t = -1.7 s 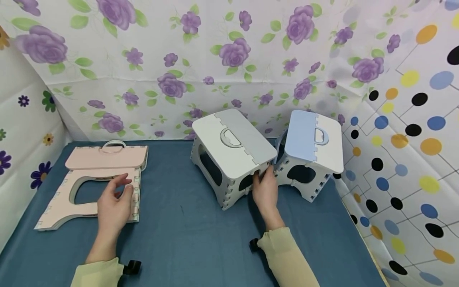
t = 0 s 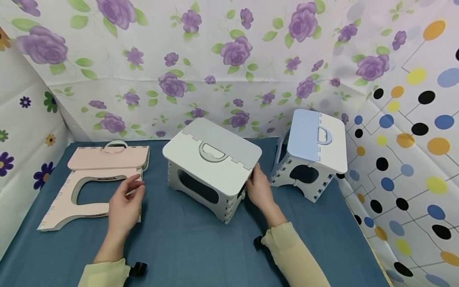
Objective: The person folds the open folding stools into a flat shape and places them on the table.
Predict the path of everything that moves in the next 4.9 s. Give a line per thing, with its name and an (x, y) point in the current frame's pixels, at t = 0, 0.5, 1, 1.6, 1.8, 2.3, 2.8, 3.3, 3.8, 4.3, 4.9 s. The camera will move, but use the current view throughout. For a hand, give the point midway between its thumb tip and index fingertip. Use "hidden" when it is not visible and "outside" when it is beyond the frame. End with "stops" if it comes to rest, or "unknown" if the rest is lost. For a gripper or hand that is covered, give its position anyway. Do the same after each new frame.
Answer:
pale green folding stool: (211, 166) (207, 167) (206, 167) (204, 167) stops
left hand: (141, 179) (151, 181) (159, 182) (167, 185) (167, 185) (169, 185) (170, 186) (171, 187) (172, 188) (175, 189) (176, 190)

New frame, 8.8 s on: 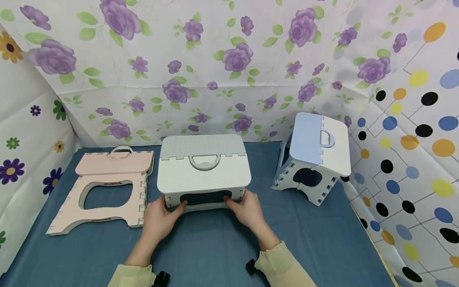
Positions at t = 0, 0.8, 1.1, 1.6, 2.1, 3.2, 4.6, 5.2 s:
pale green folding stool: (204, 172) (204, 172) (204, 173) (205, 173) (205, 173) (202, 183) stops
left hand: (179, 198) (179, 198) (179, 199) (180, 199) (180, 198) (182, 195) (175, 188) (177, 189)

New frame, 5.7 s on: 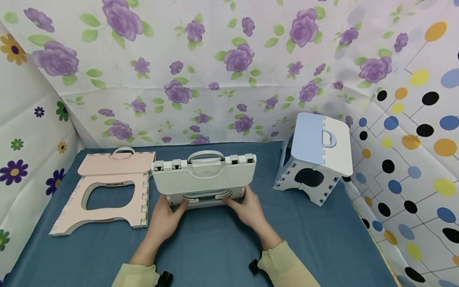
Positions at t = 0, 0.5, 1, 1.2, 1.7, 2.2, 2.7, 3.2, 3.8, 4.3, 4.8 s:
pale green folding stool: (204, 180) (204, 179) (204, 178) (204, 176) (203, 170) (201, 170) (198, 176) (194, 183) stops
left hand: (180, 191) (181, 193) (180, 192) (178, 192) (175, 188) (171, 187) (166, 188) (162, 190) (174, 200) (177, 205) (177, 207)
right hand: (226, 187) (226, 188) (227, 188) (228, 187) (227, 188) (226, 184) (223, 187) (219, 195) (218, 199) stops

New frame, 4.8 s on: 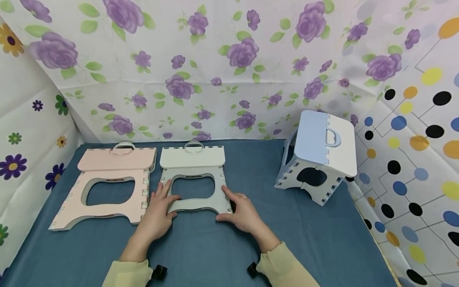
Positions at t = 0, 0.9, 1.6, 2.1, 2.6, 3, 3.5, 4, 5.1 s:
blue and white folding stool: (319, 155) (319, 155) (319, 155) (319, 155) (319, 155) (319, 155) (317, 159) (307, 162) (287, 165)
left hand: (177, 204) (176, 204) (176, 192) (170, 185) (169, 184) (170, 185) (171, 186) (172, 186) (175, 187)
right hand: (217, 200) (217, 199) (278, 182) (328, 179) (328, 176) (329, 178) (327, 182) (322, 184) (307, 175)

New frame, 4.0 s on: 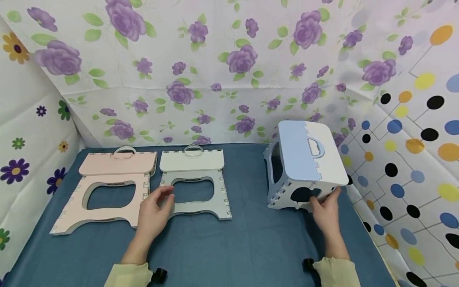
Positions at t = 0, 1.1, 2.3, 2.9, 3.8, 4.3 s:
blue and white folding stool: (306, 165) (286, 168) (285, 167) (286, 168) (283, 171) (277, 173)
left hand: (172, 190) (176, 191) (201, 183) (213, 180) (236, 164) (241, 166)
right hand: (321, 187) (306, 178) (291, 195) (273, 191) (277, 196) (278, 197)

